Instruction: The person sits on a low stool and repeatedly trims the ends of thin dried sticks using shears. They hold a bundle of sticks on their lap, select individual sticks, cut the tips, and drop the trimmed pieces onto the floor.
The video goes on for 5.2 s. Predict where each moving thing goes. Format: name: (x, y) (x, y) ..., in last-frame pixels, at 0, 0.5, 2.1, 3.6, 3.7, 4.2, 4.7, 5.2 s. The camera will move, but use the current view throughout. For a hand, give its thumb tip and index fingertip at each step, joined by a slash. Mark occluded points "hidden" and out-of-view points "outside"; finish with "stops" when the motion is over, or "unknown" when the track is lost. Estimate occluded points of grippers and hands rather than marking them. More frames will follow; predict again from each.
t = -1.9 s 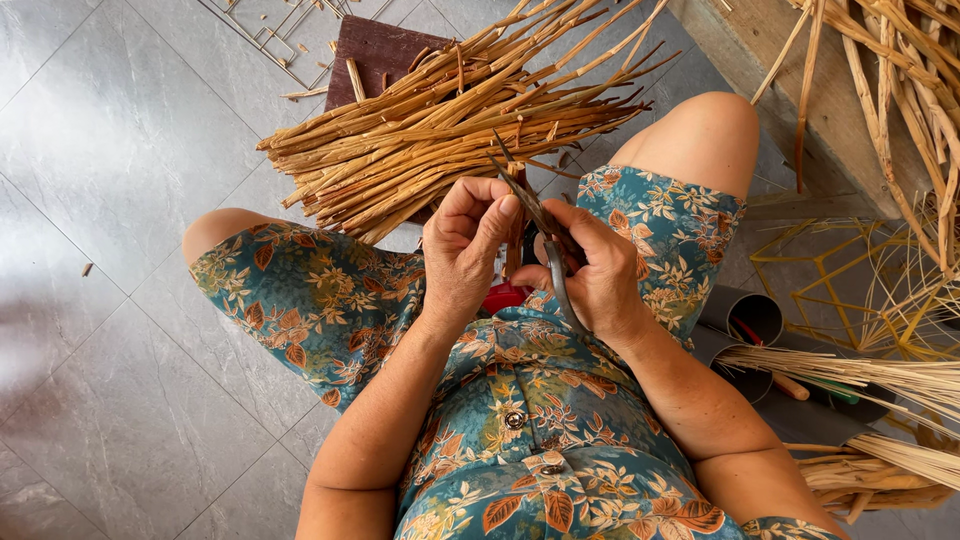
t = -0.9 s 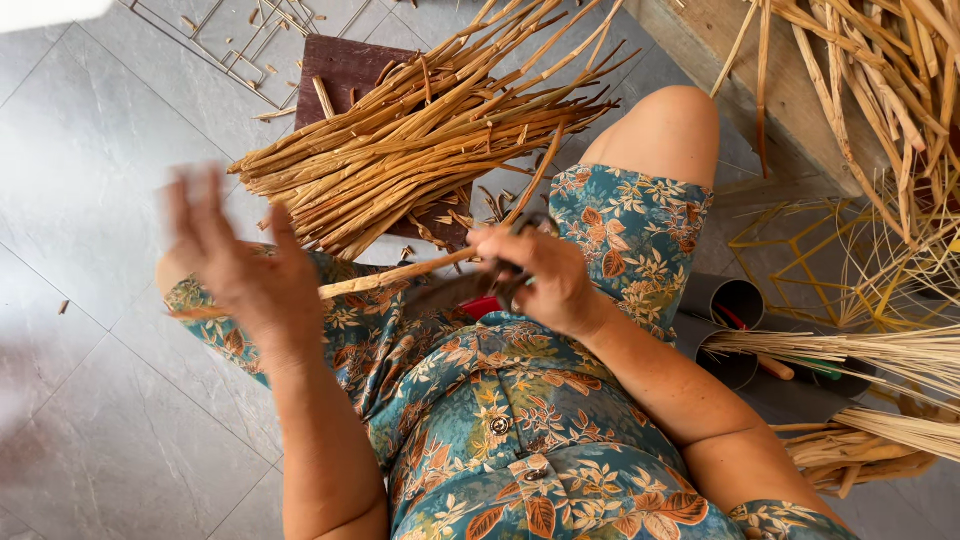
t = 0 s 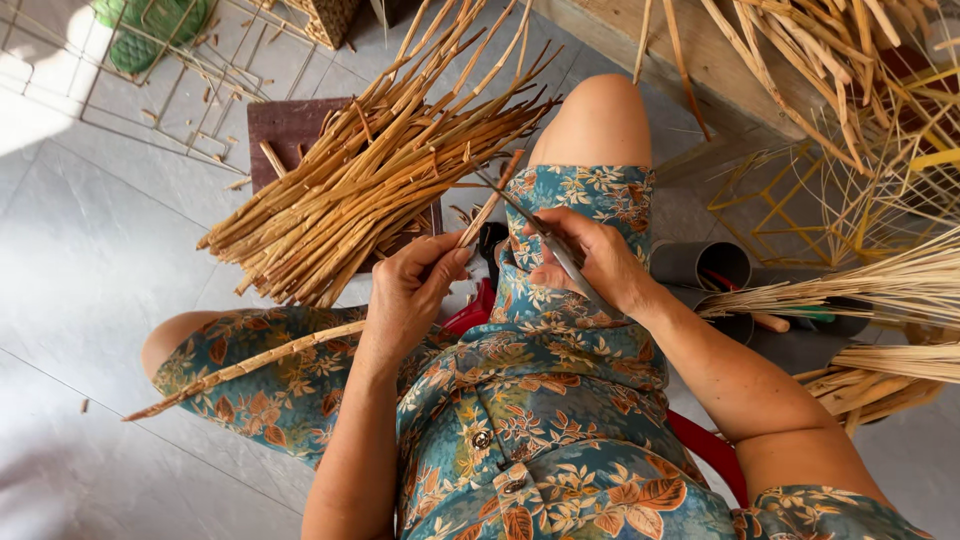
dark metal shears: (547, 240) (554, 213) hidden (485, 231) (484, 227) (534, 185) (549, 224) (504, 243)
dried tan stalk: (353, 327) (393, 321) hidden hidden hidden hidden hidden hidden
dried tan stalk: hidden hidden hidden (302, 212) (293, 212) (368, 249) (464, 322) (462, 314)
left hand: (464, 253)/(464, 238) (507, 266)/(504, 257) (363, 233)/(359, 226) (297, 220)/(285, 194) (309, 223)/(296, 198) (430, 272)/(428, 253) (477, 244)/(474, 242) (462, 236)/(455, 232)
right hand: (535, 278)/(536, 226) (522, 253)/(525, 214) unknown

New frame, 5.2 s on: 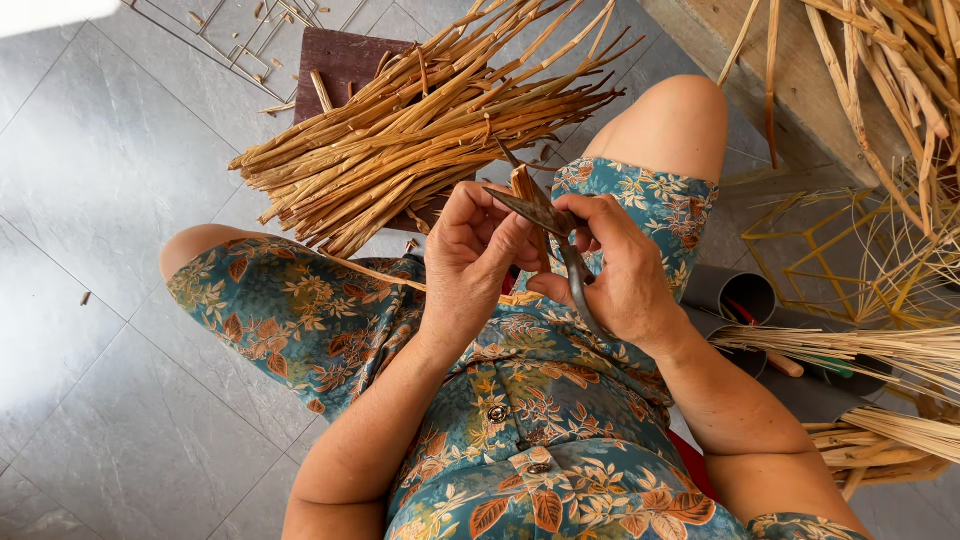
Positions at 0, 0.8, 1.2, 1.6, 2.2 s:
dark metal shears: (558, 233) (607, 202) (731, 154) (610, 180) (578, 173)
dried tan stalk: (502, 297) (520, 255) (573, 234) (497, 300) (498, 298)
left hand: (521, 216)/(513, 211) (541, 257)/(538, 250) (445, 200)/(466, 186) (460, 232)/(471, 229) (449, 232)/(468, 230)
right hand: (530, 286)/(559, 206) (561, 240)/(570, 201) (665, 207)/(671, 172) (589, 230)/(601, 159) (559, 204)/(552, 184)

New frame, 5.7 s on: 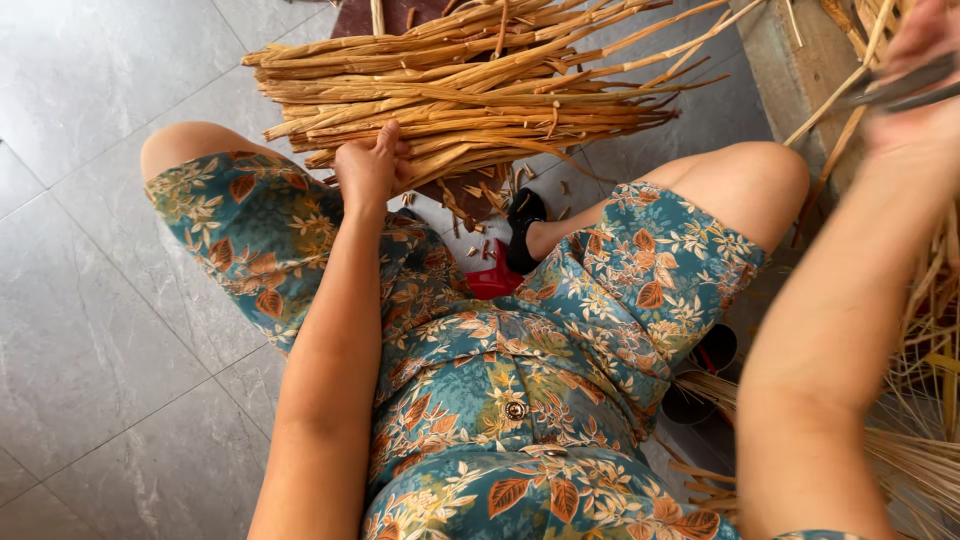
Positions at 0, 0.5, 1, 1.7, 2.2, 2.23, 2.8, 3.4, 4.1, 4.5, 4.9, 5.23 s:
dark metal shears: hidden (545, 171) (556, 199) (550, 248) (593, 240) (580, 244) (459, 351) (586, 283) (588, 255) (509, 280) (911, 230) outside
dried tan stalk: hidden (433, 157) (460, 207) (513, 282) (514, 262) (510, 263) (461, 339) (420, 371) (434, 363) (454, 285) (859, 173) hidden
left hand: (394, 118)/(405, 148) (362, 117)/(371, 126) (430, 185)/(440, 163) (535, 260)/(520, 255) (517, 256)/(511, 243) (501, 253)/(499, 242) (383, 217)/(391, 205) (467, 229)/(490, 221) (483, 234)/(502, 227) (410, 202)/(439, 179) (376, 140)/(407, 79) (430, 152)/(444, 116)

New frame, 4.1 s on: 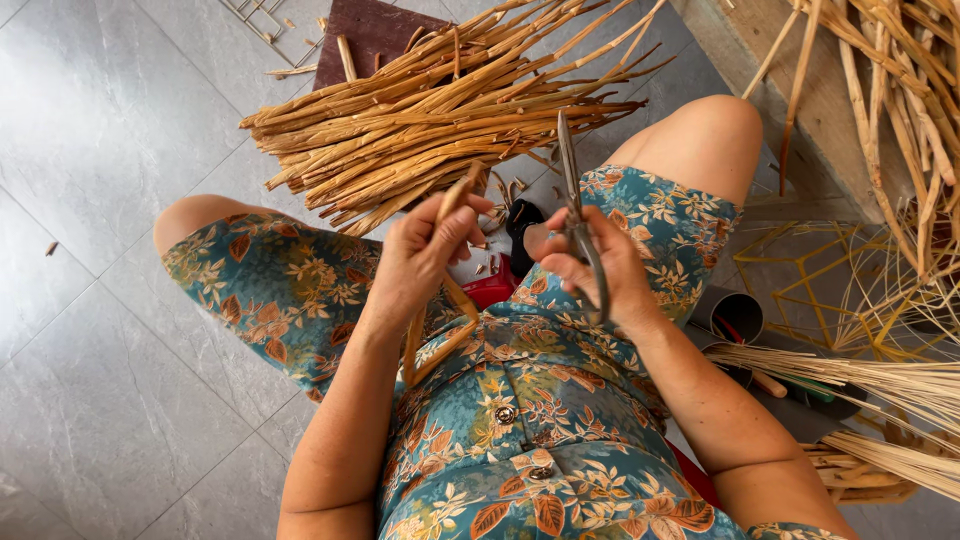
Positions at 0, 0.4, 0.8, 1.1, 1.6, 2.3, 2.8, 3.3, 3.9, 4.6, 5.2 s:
dark metal shears: (578, 220) (502, 256) (894, 114) outside (812, 126) (639, 128) (591, 147) (543, 225) (529, 225) (536, 232) (513, 261)
dried tan stalk: (439, 348) (447, 267) (823, 71) hidden hidden hidden hidden hidden hidden hidden hidden
dried tan stalk: hidden hidden hidden hidden hidden (419, 150) (324, 183) (444, 216) (492, 248) (493, 266) (461, 262)
left hand: (466, 211)/(486, 205) (389, 188)/(415, 165) (335, 116)/(360, 63) (403, 141)/(413, 111) (425, 204)/(430, 196) (364, 162)/(353, 156) (231, 198)/(148, 136) (428, 196)/(427, 163) (480, 209)/(479, 191) (486, 202)/(487, 193) (358, 215)/(359, 197)
right hand: (546, 262)/(549, 232) (489, 293)/(484, 261) (874, 84)/(881, 59) outside (828, 88)/(808, 92) (618, 132)/(619, 124) (553, 173)/(580, 148) (512, 281)/(520, 194) (500, 308)/(530, 197) (503, 288)/(518, 219) (474, 290)/(485, 244)

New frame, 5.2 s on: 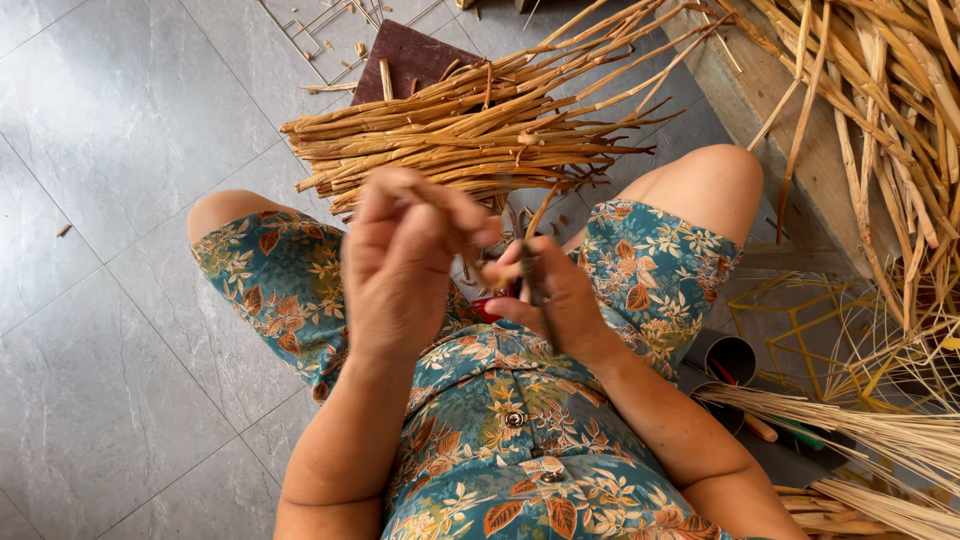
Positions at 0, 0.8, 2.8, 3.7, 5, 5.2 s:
dark metal shears: (533, 278) (464, 365) hidden (676, 181) (526, 246) (565, 236)
dried tan stalk: (492, 270) (459, 375) hidden hidden hidden hidden
dried tan stalk: hidden hidden hidden (469, 183) (487, 234) (492, 235)
left hand: (419, 215)/(420, 201) (495, 220)/(512, 210) (436, 144)/(446, 121) (418, 200)/(416, 188) (492, 217)/(478, 212) (493, 224)/(487, 215)
right hand: (494, 301)/(509, 259) (479, 360)/(470, 326) unknown

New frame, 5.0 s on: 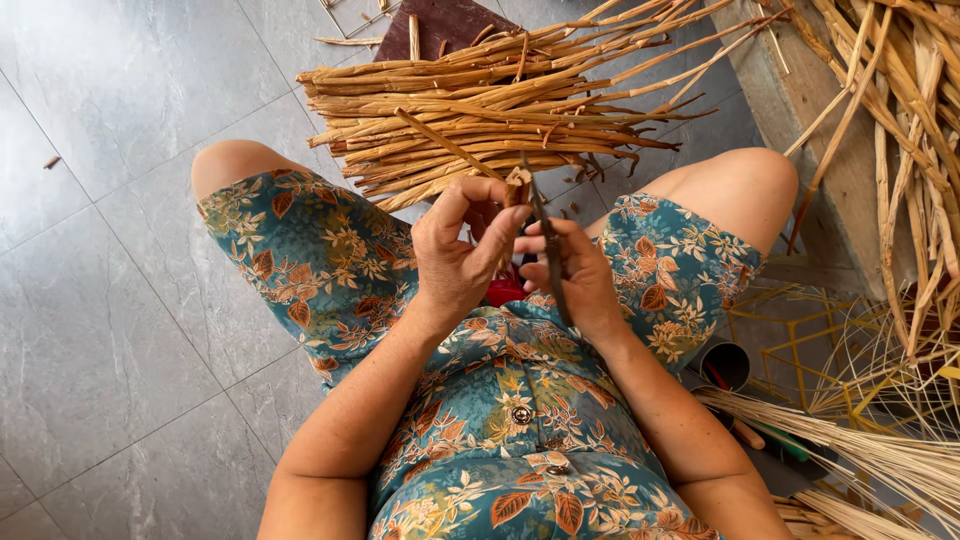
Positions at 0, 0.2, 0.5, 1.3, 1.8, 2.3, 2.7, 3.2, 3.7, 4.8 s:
dark metal shears: (547, 240) (593, 235) (568, 247) (570, 258) (535, 243) (491, 344) (583, 293) (581, 251) (609, 263) outside
dried tan stalk: (514, 225) (520, 228) (537, 246) (548, 264) (443, 243) (503, 262) (497, 280) (504, 275) (538, 286) hidden
dried tan stalk: (454, 148) (454, 148) (454, 148) (454, 148) (454, 148) (454, 148) (454, 148) (454, 148) (454, 148) (483, 181)
left hand: (522, 208)/(507, 201) (524, 216)/(517, 205) (528, 229)/(523, 219) (545, 242)/(539, 243) (343, 195)/(360, 172) (518, 223)/(548, 210) (514, 211)/(534, 200) (533, 226)/(540, 217) (545, 227)/(554, 178) (442, 160)/(423, 133)
right hand: (528, 268)/(535, 229) (553, 269)/(574, 213) (531, 302)/(575, 224) (536, 306)/(571, 239) (529, 278)/(547, 242) (499, 328)/(501, 304) (539, 304)/(556, 260) (555, 303)/(576, 243) (552, 294)/(578, 251) outside

